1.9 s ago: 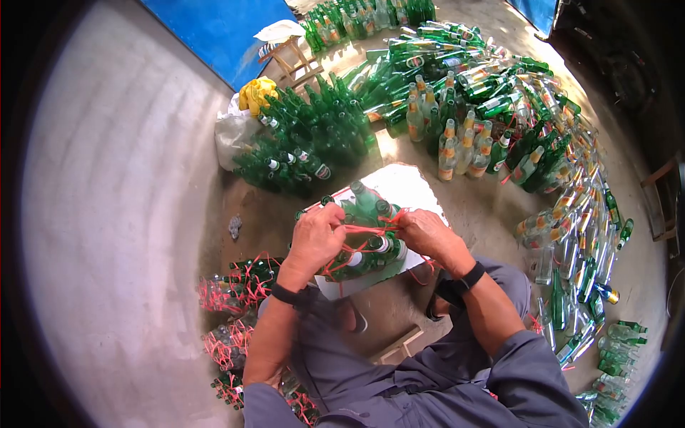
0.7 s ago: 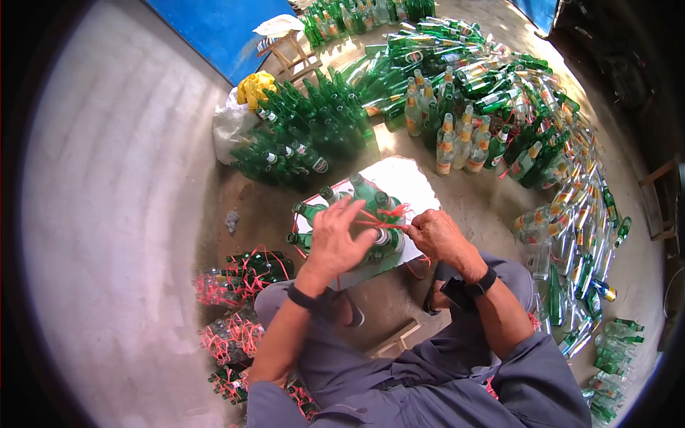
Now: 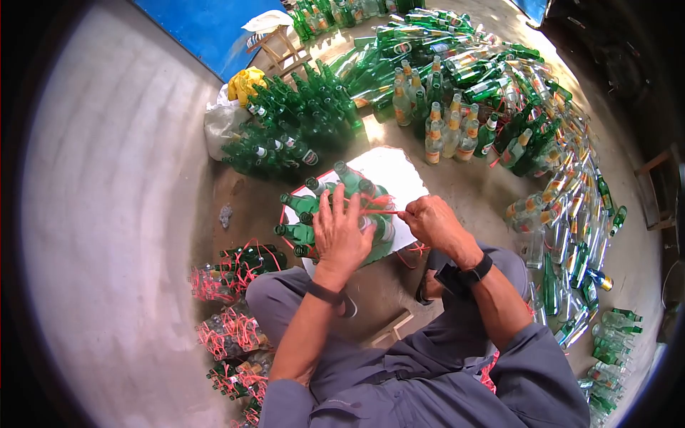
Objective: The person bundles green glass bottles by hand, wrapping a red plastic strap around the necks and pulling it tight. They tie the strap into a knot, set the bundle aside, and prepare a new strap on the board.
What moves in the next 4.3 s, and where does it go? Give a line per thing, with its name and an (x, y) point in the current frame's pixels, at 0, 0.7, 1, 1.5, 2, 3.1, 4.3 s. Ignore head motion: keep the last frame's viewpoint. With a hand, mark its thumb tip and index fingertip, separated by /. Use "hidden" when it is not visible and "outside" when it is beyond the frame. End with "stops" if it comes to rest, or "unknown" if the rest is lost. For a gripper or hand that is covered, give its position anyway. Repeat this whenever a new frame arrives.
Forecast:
bundle of green glass bottles: (336, 217) (327, 218) (324, 215) (330, 216) (334, 218) (322, 212) (308, 225)
red plastic strap: (385, 213) (364, 215) (360, 214) (360, 218) (358, 228) (342, 230) (335, 236)
left hand: (371, 228)/(357, 196) (397, 237)/(399, 211) (391, 242)/(397, 215) (393, 248)/(400, 225) (398, 248)/(402, 222) (367, 267)/(372, 258) (385, 303)/(386, 293)
right hand: (402, 215)/(413, 222) (402, 223)/(403, 228) (402, 225)/(404, 231) (389, 238)/(390, 222) (386, 252)/(385, 241) (366, 268)/(365, 260) (345, 243)/(348, 250)

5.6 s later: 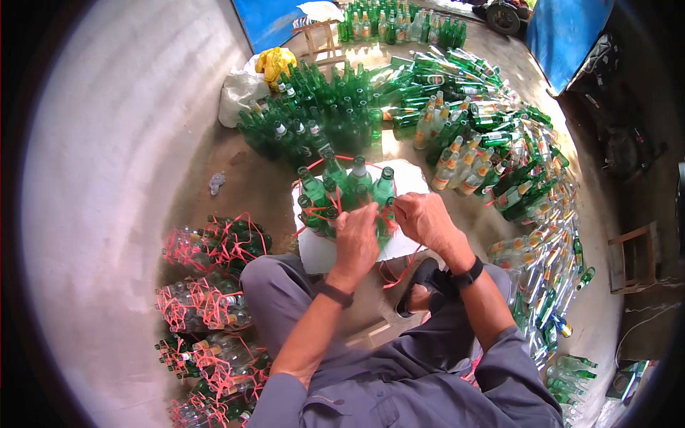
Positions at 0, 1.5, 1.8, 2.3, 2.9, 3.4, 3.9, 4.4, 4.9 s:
bundle of green glass bottles: (345, 205) (359, 196) stops
red plastic strap: (385, 215) (388, 199) (389, 198) (387, 196) (383, 195) (375, 192) (381, 191) (400, 195) (405, 196)
left hand: (371, 227)/(376, 204) (379, 200)/(386, 185) (378, 199)/(386, 186) (379, 200)/(386, 182) (373, 200)/(375, 189) (351, 188)/(352, 187) (351, 183)/(357, 183) (402, 206)/(402, 191) (400, 207)/(396, 195)
right hand: (397, 211)/(403, 214) (390, 204)/(402, 208) (390, 199)/(402, 207) (393, 199)/(404, 207) (393, 194)/(395, 195) (394, 193)/(395, 197) (403, 195)/(401, 199) (404, 195)/(407, 199) (416, 195)/(418, 198)

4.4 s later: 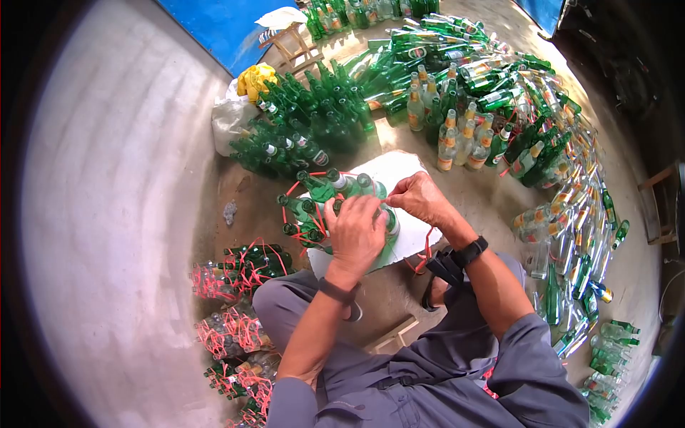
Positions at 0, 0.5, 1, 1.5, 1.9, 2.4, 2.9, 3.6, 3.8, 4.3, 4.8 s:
bundle of green glass bottles: (338, 214) (338, 215) (330, 217) (325, 210) (323, 207) (334, 212) (331, 213) (340, 202) stops
red plastic strap: (383, 201) (388, 202) (385, 192) (357, 187) (364, 180) (372, 194) (375, 198) (370, 220) (370, 219) (364, 228) (361, 229)
left hand: (383, 216)/(378, 200) (382, 217)/(375, 205) (382, 218)/(373, 204) (377, 217)/(367, 203) (377, 218)/(367, 202) (344, 242)/(314, 215) (319, 233)/(284, 226) (313, 189)/(296, 170) (308, 190)/(293, 175) (308, 170)/(309, 155) (324, 236)/(316, 222)
right hand: (387, 201)/(393, 203) (399, 199)/(404, 199) (393, 190)/(400, 188) (359, 175)/(362, 174) (365, 172)/(371, 170) (368, 173)/(369, 184) (372, 175)/(374, 189) (383, 207)/(379, 212) (383, 207)/(380, 215) (376, 220)/(375, 222) (378, 221)/(376, 220)

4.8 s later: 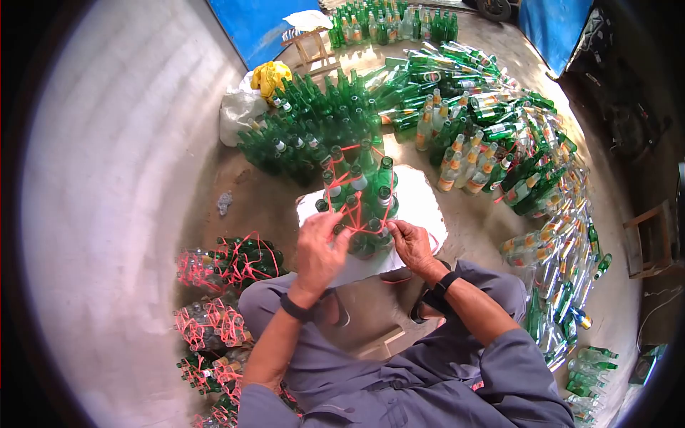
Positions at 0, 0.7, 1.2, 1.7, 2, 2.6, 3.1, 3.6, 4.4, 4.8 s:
bundle of green glass bottles: (359, 204) (363, 201) stops
red plastic strap: (372, 231) (386, 216) (383, 214) (381, 215) (380, 215) (372, 217) (367, 211) (370, 210) (369, 209) (383, 213)
left hand: (345, 230)/(339, 216) (374, 232)/(373, 199) (376, 232)/(377, 186) (380, 232)/(385, 183) (381, 231)/(389, 181) (354, 218)/(366, 196) (348, 205)/(351, 197) (344, 203)/(347, 195) (340, 191)/(349, 190) (371, 217)/(367, 193)
right hand: (390, 225)/(387, 224) (395, 218)/(396, 221) (382, 216)/(393, 222) (381, 216)/(393, 221) (383, 215)/(387, 220) (385, 218)/(383, 218) (389, 220)/(386, 221) (396, 220)/(394, 219) (393, 217)/(392, 220) (400, 213)/(403, 221)

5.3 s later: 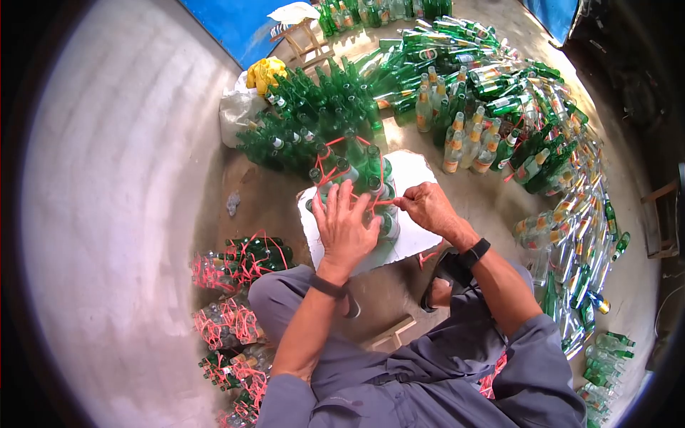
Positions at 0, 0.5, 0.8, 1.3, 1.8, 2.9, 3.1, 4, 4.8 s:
red plastic strap: (383, 202) (387, 201) (385, 207) (387, 206) (366, 192) (373, 196) (374, 196) (361, 197) (379, 191)
right hand: (395, 200)/(406, 205) (397, 200)/(406, 206) (398, 201)/(405, 219) (400, 213)/(403, 212) (367, 176)/(369, 174) (378, 172)/(383, 186) (379, 171)/(385, 188) (369, 195)/(370, 201) (374, 196)/(382, 204)

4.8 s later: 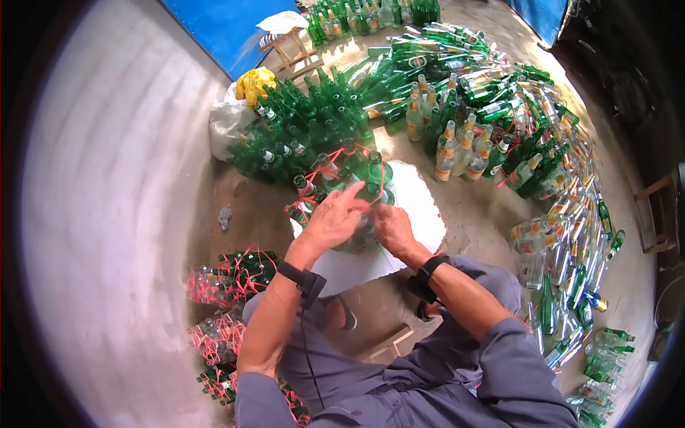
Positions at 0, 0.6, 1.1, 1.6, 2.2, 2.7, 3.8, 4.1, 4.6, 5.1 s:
red plastic strap: (371, 205) (374, 202) (376, 200) (355, 207) (352, 199) (352, 195) (360, 199) (363, 203) (371, 210) (379, 213)
left hand: (354, 212)/(359, 183) (366, 215)/(367, 181) (372, 206)/(369, 177) (334, 201)/(344, 191) (331, 179)/(332, 177) (331, 166)/(338, 164) (337, 162)/(344, 159) (340, 175)/(347, 157) (359, 223)/(356, 172) (358, 221)/(358, 174)
right hand: (367, 211)/(375, 219) (366, 210)/(377, 222) (364, 210)/(371, 223) (369, 212)/(378, 223) (370, 213)/(374, 222) (366, 210)/(368, 217) (377, 211)/(375, 223) (381, 218)/(379, 229) (382, 217)/(382, 231) (391, 223)/(395, 234)

